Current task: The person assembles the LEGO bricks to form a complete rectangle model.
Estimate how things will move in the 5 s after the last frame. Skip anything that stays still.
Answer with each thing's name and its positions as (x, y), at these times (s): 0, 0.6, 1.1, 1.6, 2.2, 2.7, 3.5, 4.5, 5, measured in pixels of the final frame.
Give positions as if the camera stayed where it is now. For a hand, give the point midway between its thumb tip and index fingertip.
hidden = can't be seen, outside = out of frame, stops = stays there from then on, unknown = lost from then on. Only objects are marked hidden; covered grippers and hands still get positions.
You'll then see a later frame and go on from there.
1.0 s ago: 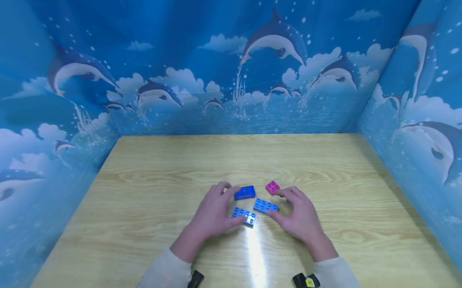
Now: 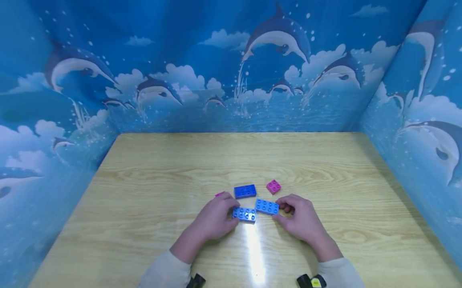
dark blue 2x4 brick: (245, 191) (245, 191) (245, 191) (245, 191) (245, 191) (245, 191) (246, 191) (253, 204) (253, 206)

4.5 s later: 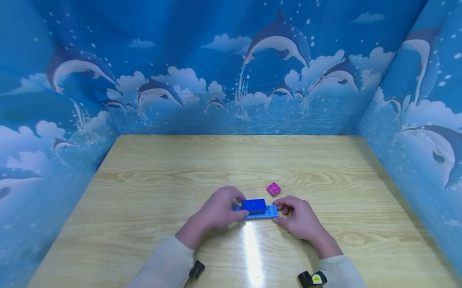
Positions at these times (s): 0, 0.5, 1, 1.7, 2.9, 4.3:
right hand: (273, 214) (273, 214) (269, 208) (263, 210) stops

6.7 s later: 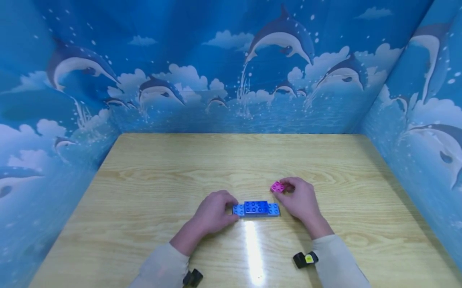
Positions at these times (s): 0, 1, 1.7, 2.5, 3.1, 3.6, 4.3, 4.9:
pink 2x2 brick: (277, 188) (276, 201) (275, 206) (274, 206) (274, 206) (274, 206) (274, 207) hidden
left hand: (238, 213) (238, 212) (238, 212) (238, 212) (238, 211) (231, 202) (222, 200) (230, 202)
right hand: (277, 188) (276, 201) (273, 207) stops

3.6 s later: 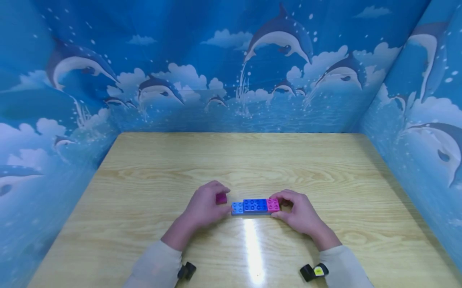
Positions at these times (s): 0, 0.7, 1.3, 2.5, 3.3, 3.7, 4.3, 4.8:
pink 2x2 brick: (221, 198) (221, 197) (228, 198) (237, 206) (238, 206) (238, 206) (237, 206) (237, 202)
left hand: (230, 201) (221, 198) (229, 200) (237, 209) (239, 209) (238, 209) (236, 209) (234, 205)

